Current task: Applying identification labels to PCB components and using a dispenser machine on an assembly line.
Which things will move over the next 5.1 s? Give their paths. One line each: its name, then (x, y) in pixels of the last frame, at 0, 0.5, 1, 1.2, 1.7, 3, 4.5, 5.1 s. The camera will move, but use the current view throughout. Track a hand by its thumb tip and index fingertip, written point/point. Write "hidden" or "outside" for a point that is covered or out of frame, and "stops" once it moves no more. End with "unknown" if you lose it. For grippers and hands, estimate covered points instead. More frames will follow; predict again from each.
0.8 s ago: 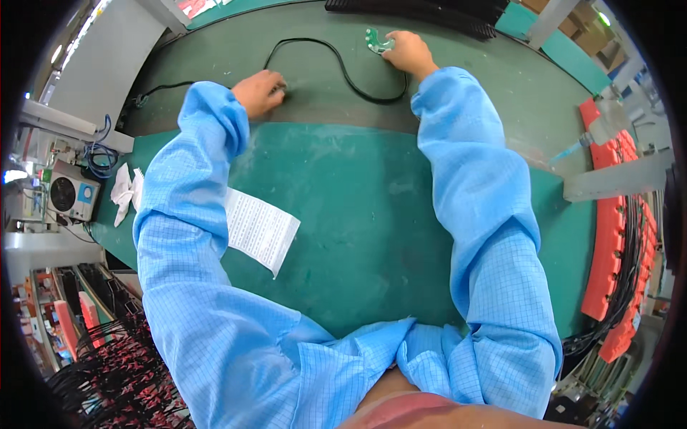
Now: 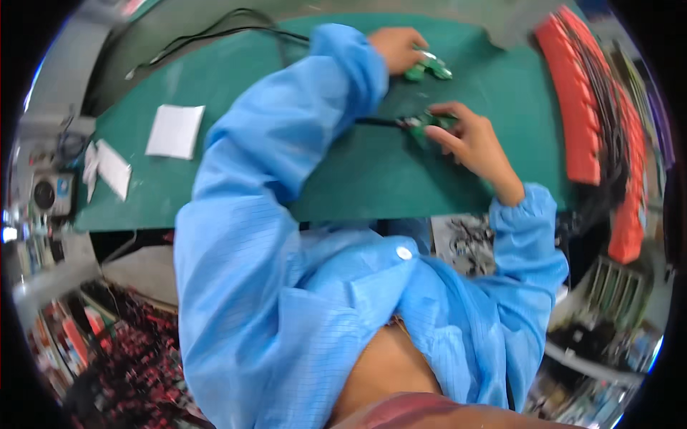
green U-shaped circuit board with black cable: (425, 124) (402, 117) (409, 117) stops
green U-shaped circuit board with black cable: (428, 65) (412, 76) stops
white label sheet: (175, 131) (175, 131) (300, 144) (367, 156) (362, 156) (350, 192) (353, 202) (356, 200)
left hand: (424, 57)/(420, 47) (163, 84)/(152, 72) (275, 114)/(273, 93) (353, 113)/(354, 98) (361, 113)/(360, 109) (354, 150)/(352, 139) (360, 161)/(356, 153) (358, 160)/(357, 150)
right hand: (434, 129)/(435, 108) (406, 134)/(411, 108) (380, 107)/(377, 78) (377, 120)/(369, 85) (375, 119)/(376, 98) (400, 119)/(401, 116) (382, 122)/(384, 113) (423, 69)/(424, 69)

